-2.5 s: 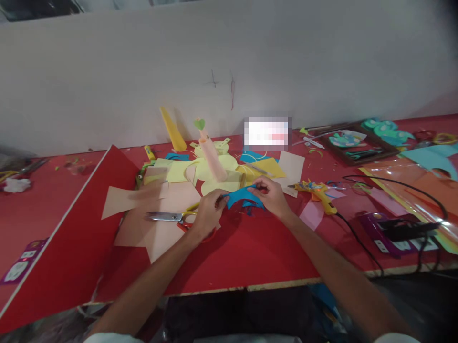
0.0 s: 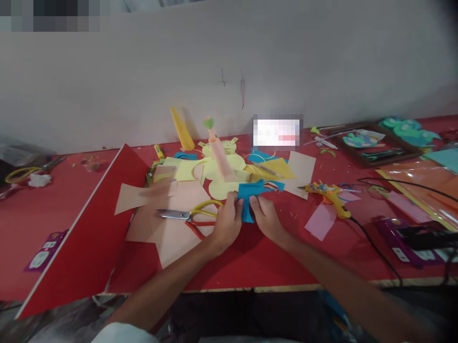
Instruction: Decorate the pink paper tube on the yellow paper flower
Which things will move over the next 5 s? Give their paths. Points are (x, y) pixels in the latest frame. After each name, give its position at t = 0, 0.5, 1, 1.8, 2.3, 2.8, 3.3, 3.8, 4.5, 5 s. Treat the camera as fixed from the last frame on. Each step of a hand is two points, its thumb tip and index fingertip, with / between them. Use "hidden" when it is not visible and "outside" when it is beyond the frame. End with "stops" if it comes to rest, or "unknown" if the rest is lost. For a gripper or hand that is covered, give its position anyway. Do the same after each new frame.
blue paper sheet with curved cutout: (248, 195) (272, 149) (260, 129) (250, 145) (259, 156) (251, 147) (216, 106) (235, 121) stops
large scissors with orange and yellow handles: (190, 216) (215, 211) (238, 206) (289, 162) (294, 169) (290, 177) (252, 186) stops
left hand: (241, 199)/(239, 204) (260, 161)/(258, 165) (244, 148)/(240, 153) (244, 151)/(241, 160) (253, 162)/(242, 170) (247, 159)/(237, 168) (221, 131)/(209, 149) (236, 143)/(224, 157) stops

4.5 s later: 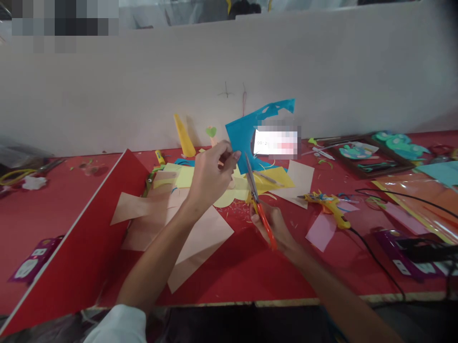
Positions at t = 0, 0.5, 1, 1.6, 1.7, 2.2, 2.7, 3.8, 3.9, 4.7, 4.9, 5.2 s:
blue paper sheet with curved cutout: (243, 131) (240, 131) (249, 141) (248, 140) (249, 140) (258, 152) (256, 153) (259, 172) (260, 173) (263, 173) stops
large scissors with orange and yellow handles: (255, 194) (254, 194) (256, 192) (257, 192) (257, 192) (261, 193) (258, 193) (279, 186) (280, 186) (288, 180) (290, 180) (287, 185)
left hand: (240, 153)/(229, 165) (242, 152)/(229, 166) (244, 161)/(234, 173) (243, 157)/(233, 169) (243, 157)/(233, 169) (252, 166)/(242, 178) (247, 158)/(237, 172) (257, 168)/(246, 180) (258, 168)/(247, 180) (269, 176)/(254, 184) (269, 176)/(254, 184) (273, 180)/(258, 188)
right hand: (248, 212)/(256, 220) (246, 214)/(257, 222) (248, 211)/(259, 219) (246, 213)/(260, 221) (246, 212)/(260, 220) (250, 209)/(255, 217) (247, 213)/(257, 221) (269, 200)/(267, 218) (270, 199)/(268, 217) (267, 194)/(267, 202) (270, 193)/(271, 200) (264, 198)/(273, 206)

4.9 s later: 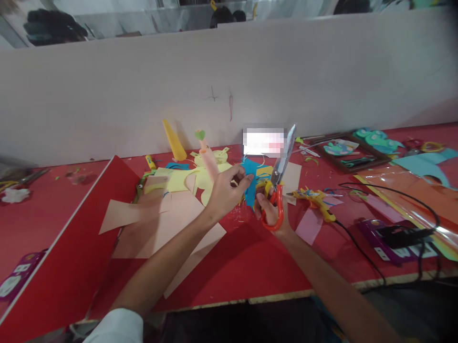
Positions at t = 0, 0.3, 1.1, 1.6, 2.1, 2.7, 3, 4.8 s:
blue paper sheet with curved cutout: (250, 173) (252, 174) (244, 170) (249, 177) (252, 181) (245, 174) (245, 203) (259, 172)
large scissors with orange and yellow handles: (276, 179) (273, 184) (282, 180) (280, 182) (275, 184) (274, 186) (297, 177) hidden
blue paper strip: hidden hidden (261, 185) (259, 186) (249, 202) (236, 224) (230, 233) (230, 233)
left hand: (255, 176)/(242, 185) (259, 179)/(246, 188) (243, 174)/(240, 173) (241, 184)/(253, 164) (260, 176)/(260, 177) (245, 174)/(240, 165) (242, 217)/(249, 205) (256, 172)/(252, 174)
right hand: (257, 193)/(260, 200) (252, 198)/(262, 205) (258, 194)/(262, 204) (257, 195)/(260, 204) (254, 194)/(257, 208) (257, 197)/(256, 206) (278, 183)/(274, 196) unknown

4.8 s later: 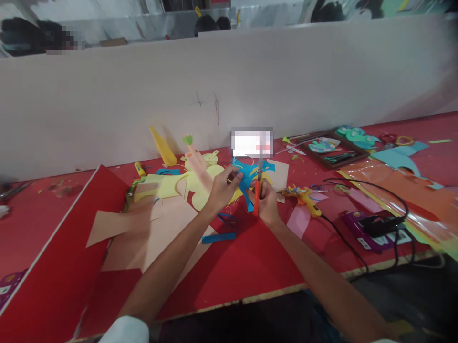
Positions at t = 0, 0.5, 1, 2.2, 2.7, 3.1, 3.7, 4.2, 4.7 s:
blue paper sheet with curved cutout: (246, 174) (249, 176) (225, 155) (248, 182) (250, 181) (250, 179) (241, 172) (245, 175) (244, 176)
large scissors with orange and yellow handles: hidden (261, 181) (252, 177) (242, 190) stops
left hand: (243, 174)/(240, 177) (246, 178)/(246, 171) (221, 160)/(223, 148) (238, 179)/(236, 182) (238, 176)/(233, 181) (236, 178)/(232, 178) (229, 175)/(228, 177) (231, 174)/(235, 170) (232, 175)/(233, 171)

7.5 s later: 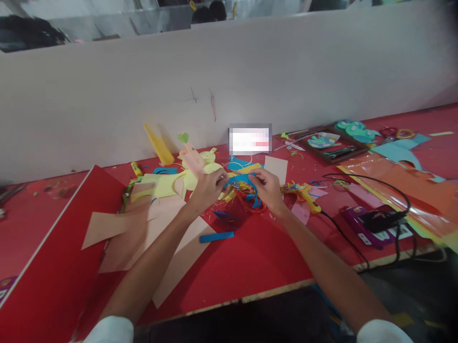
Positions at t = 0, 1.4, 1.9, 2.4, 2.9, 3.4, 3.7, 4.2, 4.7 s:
blue paper sheet with curved cutout: (243, 180) (224, 157) (215, 145) (197, 132) (184, 131) (188, 132) (193, 137) (197, 144) (195, 147)
large scissors with orange and yellow handles: (239, 188) (238, 186) (238, 185) (236, 181) (221, 198) (220, 198) (221, 197) stops
left hand: (226, 179)/(227, 183) (217, 168)/(214, 174) (209, 160)/(207, 168) (197, 151)/(196, 164) (188, 150)/(190, 162) (186, 151)/(188, 159) (196, 156)/(191, 153) (199, 159)/(194, 156) (199, 159)/(194, 158)
right hand: (249, 175)/(249, 177) (242, 196)/(244, 191) (247, 194)/(250, 188) (230, 196)/(238, 199) (218, 213)/(223, 222) (217, 215)/(221, 223) (216, 211)/(222, 221) (215, 214)/(229, 219) (217, 214)/(234, 224)

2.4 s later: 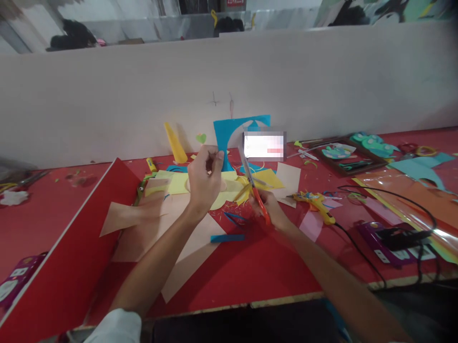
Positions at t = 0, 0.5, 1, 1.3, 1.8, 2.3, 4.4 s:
blue paper sheet with curved cutout: (225, 132) (213, 130) (215, 132) (219, 137) (221, 144) (220, 147) (240, 153)
large scissors with orange and yellow handles: (252, 184) (238, 199) (237, 199) (239, 197) (240, 195) (240, 196) (248, 192)
left hand: (223, 151)/(219, 164) (216, 149)/(214, 161) (212, 150)/(211, 157) (220, 156)/(215, 152) (222, 159)/(217, 156) (223, 158)/(217, 157) (239, 169)/(234, 169)
right hand: (246, 197)/(252, 202) (236, 213)/(237, 223) (236, 215)/(236, 224) (235, 210)/(238, 222) (233, 213)/(244, 220) (234, 215)/(248, 226) (245, 203)/(249, 218)

